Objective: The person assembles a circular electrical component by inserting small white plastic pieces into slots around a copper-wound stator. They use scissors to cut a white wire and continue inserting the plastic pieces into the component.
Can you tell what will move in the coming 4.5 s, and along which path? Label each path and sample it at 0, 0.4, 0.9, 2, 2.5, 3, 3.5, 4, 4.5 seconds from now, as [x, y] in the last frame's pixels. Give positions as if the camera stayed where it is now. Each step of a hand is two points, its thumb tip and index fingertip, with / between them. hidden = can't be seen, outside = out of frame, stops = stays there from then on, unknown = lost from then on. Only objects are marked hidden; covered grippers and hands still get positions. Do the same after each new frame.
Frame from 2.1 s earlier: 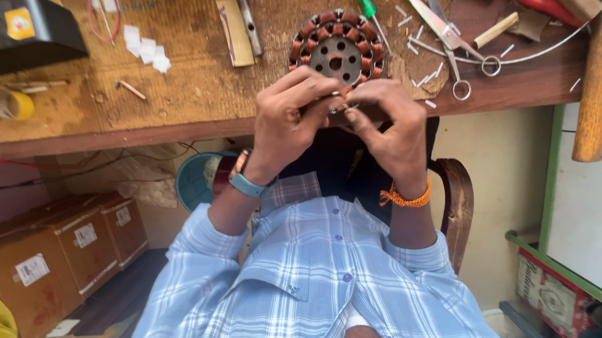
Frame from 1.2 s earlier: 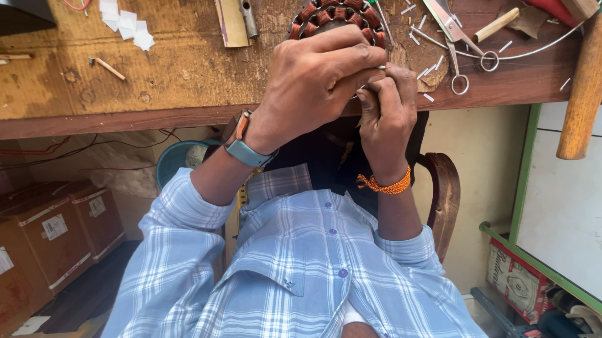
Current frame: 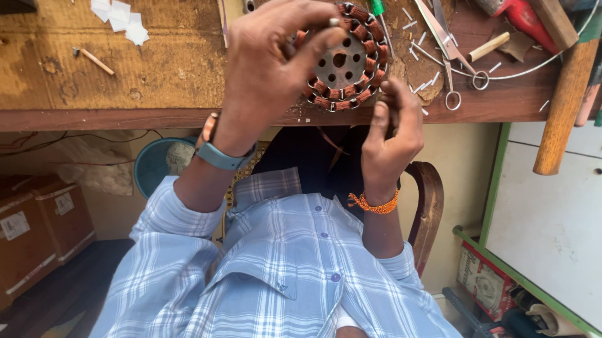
small white plastic sleeve: [334, 22] [302, 27] [280, 114] [283, 68] [298, 71] [295, 74] [294, 74] [300, 86] [304, 91]
thin copper lead wire: [333, 145] [321, 143] [360, 129] hidden hidden hidden [329, 136] stops
left hand: [341, 36]/[335, 20] [307, 32]/[307, 28] [284, 106]/[283, 106] [279, 64]/[287, 56] [294, 67]/[296, 63] [292, 68]/[295, 68] [291, 69]/[294, 70] [298, 85]/[297, 80] [304, 92]/[300, 85]
right hand: [379, 101]/[394, 78] [373, 91]/[406, 51] [377, 58]/[383, 35] [335, 90]/[337, 80] [326, 97]/[330, 89] [325, 97]/[329, 91] [324, 99]/[327, 92] [319, 96]/[327, 85] [328, 93]/[336, 87]

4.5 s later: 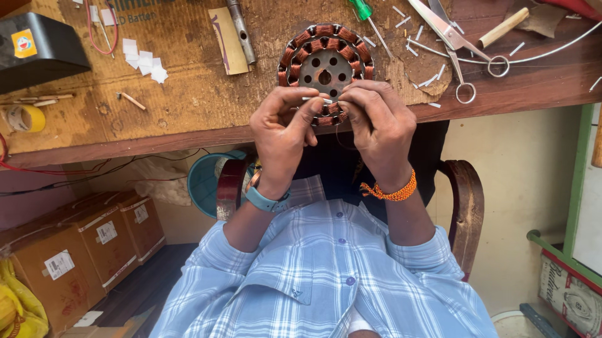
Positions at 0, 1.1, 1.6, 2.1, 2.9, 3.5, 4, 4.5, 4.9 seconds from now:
small white plastic sleeve: [317, 100] [330, 107] [328, 105] [332, 91] [340, 68] [361, 43] [364, 37] [314, 41] [278, 59]
thin copper lead wire: [343, 146] [344, 149] [344, 146] [349, 147] [364, 148] [364, 148] [364, 148] [364, 148] [369, 129]
left hand: [317, 101]/[313, 95] [331, 109]/[329, 101] [320, 103]/[322, 97] [371, 88]/[372, 69] [341, 64]/[338, 54] [359, 32]/[356, 20] [364, 30]/[359, 20] [301, 33]/[312, 29] [272, 58]/[281, 53]
right hand: [340, 99]/[346, 92] [342, 108]/[345, 98] [341, 104]/[347, 96] [368, 86]/[374, 80] [485, 183]/[500, 180] unknown

